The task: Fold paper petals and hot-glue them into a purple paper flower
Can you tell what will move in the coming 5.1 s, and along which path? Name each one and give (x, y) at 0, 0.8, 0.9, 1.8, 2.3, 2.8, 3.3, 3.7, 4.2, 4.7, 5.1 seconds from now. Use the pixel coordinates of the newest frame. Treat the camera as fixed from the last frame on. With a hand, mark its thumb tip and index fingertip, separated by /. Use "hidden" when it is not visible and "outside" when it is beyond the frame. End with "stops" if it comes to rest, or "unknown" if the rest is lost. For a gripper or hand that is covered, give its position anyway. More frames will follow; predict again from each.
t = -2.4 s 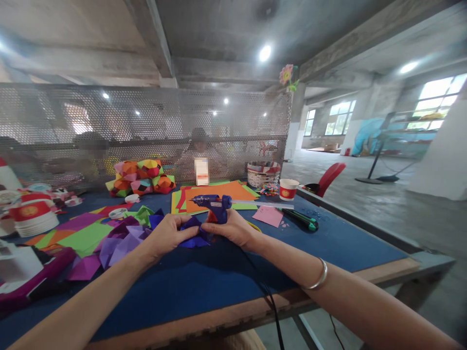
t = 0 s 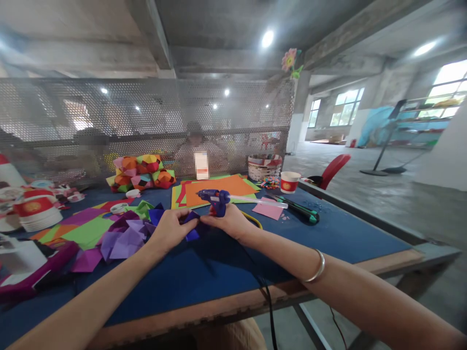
dark indigo folded paper petal: (191, 227) (198, 223) (197, 223) (198, 221) (196, 218) (201, 222) (200, 223) (196, 223) (196, 227) (191, 218) (184, 214)
left hand: (201, 220)/(202, 221) (197, 216)/(200, 214) (196, 218)/(199, 216) (195, 218)/(193, 217) (192, 218)/(189, 216) (203, 217)/(202, 210) (207, 219)/(204, 217) (203, 219)/(200, 218) (204, 223)/(203, 221) (194, 214)/(190, 215) (186, 209)/(182, 211)
right hand: (201, 219)/(210, 218) (203, 220)/(209, 215) (204, 220)/(209, 215) (203, 219)/(210, 215) (199, 219)/(208, 215) (206, 220)/(204, 211) (203, 221)/(207, 217) (201, 219)/(208, 216) (202, 213)/(210, 215) (206, 204)/(203, 198) (200, 215)/(197, 208)

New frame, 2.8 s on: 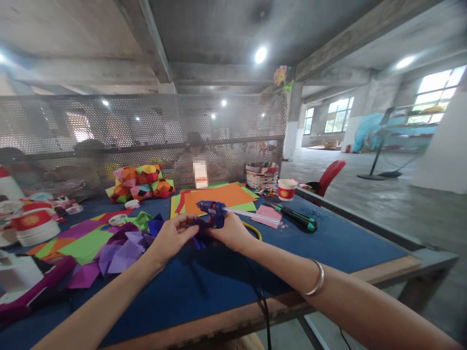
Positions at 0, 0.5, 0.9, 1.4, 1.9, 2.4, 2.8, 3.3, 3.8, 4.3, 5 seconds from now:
blue hot glue gun: (215, 212) (214, 212) (216, 210) (217, 210) (220, 208) (212, 217) (210, 218) (212, 217) (212, 217) (214, 216) (277, 203)
dark indigo folded paper petal: (200, 232) (199, 234) (195, 233) (195, 239) (191, 229) (183, 225) (185, 226) (185, 227) (185, 225) (183, 222) (186, 225)
left hand: (202, 228)/(201, 220) (206, 230)/(203, 227) (202, 230)/(199, 229) (203, 234)/(202, 232) (193, 225)/(190, 226) (185, 220)/(182, 222) (187, 221)/(184, 223) (187, 221)/(185, 223) (186, 221)/(184, 223) (185, 218)/(181, 221) (190, 220)/(187, 221)
right hand: (205, 231)/(203, 221) (202, 232)/(206, 227) (201, 229)/(207, 226) (202, 224)/(209, 226) (205, 215)/(202, 209) (199, 226)/(197, 219) (199, 227)/(197, 221) (199, 225)/(198, 221) (200, 225)/(198, 219) (202, 223)/(199, 218) (263, 210)/(274, 218)

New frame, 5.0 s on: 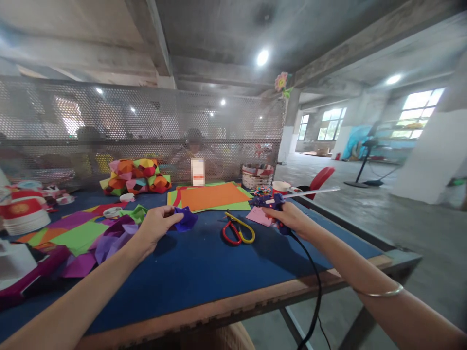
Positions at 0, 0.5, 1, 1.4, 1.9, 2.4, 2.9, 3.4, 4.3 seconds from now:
blue hot glue gun: (272, 203) (278, 210) (282, 212) (280, 216) (287, 219) stops
dark indigo folded paper petal: (185, 220) (186, 220) (186, 222) (189, 224) (190, 233) (190, 235) (190, 240) (190, 240) (189, 235)
left hand: (189, 215)/(185, 216) (189, 216)/(185, 217) (190, 217)/(186, 217) (192, 219)/(190, 219) (197, 229)/(196, 228) (197, 231)/(197, 229) (196, 234)/(198, 235) (193, 234)/(196, 234) (191, 232)/(195, 232)
right hand: (258, 209)/(267, 217) (268, 213)/(273, 221) (280, 218)/(288, 224) (278, 213)/(277, 217) (191, 220)/(201, 225) (196, 229)/(204, 230) (196, 235)/(199, 237) (199, 232)/(197, 235) (199, 227)/(196, 232)

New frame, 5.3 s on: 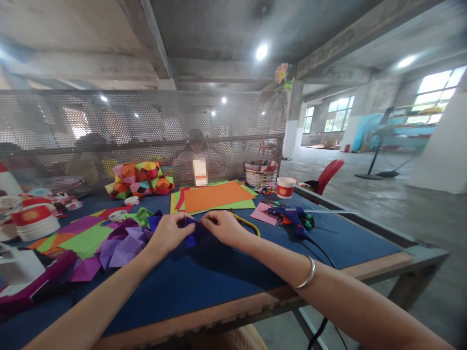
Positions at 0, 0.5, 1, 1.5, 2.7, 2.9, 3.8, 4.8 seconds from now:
dark indigo folded paper petal: (190, 231) (192, 233) (182, 225) (171, 227) (172, 224) (170, 224) stops
left hand: (195, 225)/(195, 225) (195, 229)/(197, 231) (183, 219)/(185, 216) (167, 219)/(174, 214) (169, 217)/(171, 222) (167, 215)/(174, 215) (186, 214)/(187, 217) (194, 226)/(199, 231)
right hand: (203, 221)/(201, 231) (204, 228)/(200, 231) (208, 218)/(201, 222) (208, 221)/(202, 222) (207, 224)/(202, 223) (208, 223)/(202, 222) (210, 222)/(209, 225) (212, 217)/(207, 223)

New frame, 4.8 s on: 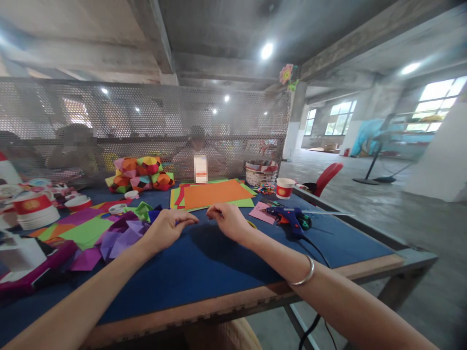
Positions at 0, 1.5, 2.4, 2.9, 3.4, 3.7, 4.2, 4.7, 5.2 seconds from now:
dark indigo folded paper petal: (167, 218) (167, 218) (167, 218) (167, 218) (167, 218) (167, 218) (189, 205) stops
dark indigo folded paper petal: (155, 216) (155, 216) (155, 216) (155, 216) (155, 216) (155, 216) (155, 216) (157, 218) (189, 201)
left hand: (194, 221)/(199, 226) (202, 220)/(182, 237) (203, 229)/(206, 225) (205, 280)/(201, 288) (154, 296)/(187, 277) (160, 217)/(160, 222) (184, 197)/(176, 206) (156, 214)/(154, 215) (188, 205)/(183, 213)
right hand: (211, 213)/(207, 219) (207, 213)/(205, 220) (204, 223)/(203, 227) (199, 219)/(208, 234) (185, 253)/(174, 255) (193, 236)/(184, 237) (197, 236)/(187, 239) (196, 239)/(187, 243) (208, 208)/(210, 222)

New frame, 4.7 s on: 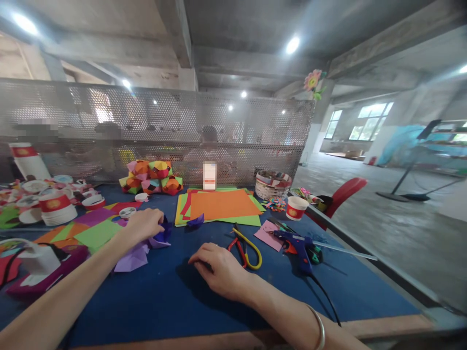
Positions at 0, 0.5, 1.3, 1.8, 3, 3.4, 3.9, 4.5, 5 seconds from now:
dark indigo folded paper petal: (161, 235) (193, 226) (199, 246) (197, 247) (192, 249) (196, 246) (193, 251) (195, 253) (197, 248)
left hand: (161, 227)/(159, 228) (192, 226)/(187, 232) (197, 241)/(195, 247) (204, 250)/(203, 242) (199, 247)/(200, 239) (199, 248)/(201, 235) (201, 247)/(200, 241) (203, 254)/(204, 245) (203, 252)/(203, 240)
right hand: (198, 264)/(188, 266) (212, 233)/(213, 247) (209, 250)/(205, 245) (206, 246)/(202, 242) (206, 249)/(202, 241) (210, 244)/(206, 236) (207, 248)/(203, 240) stops

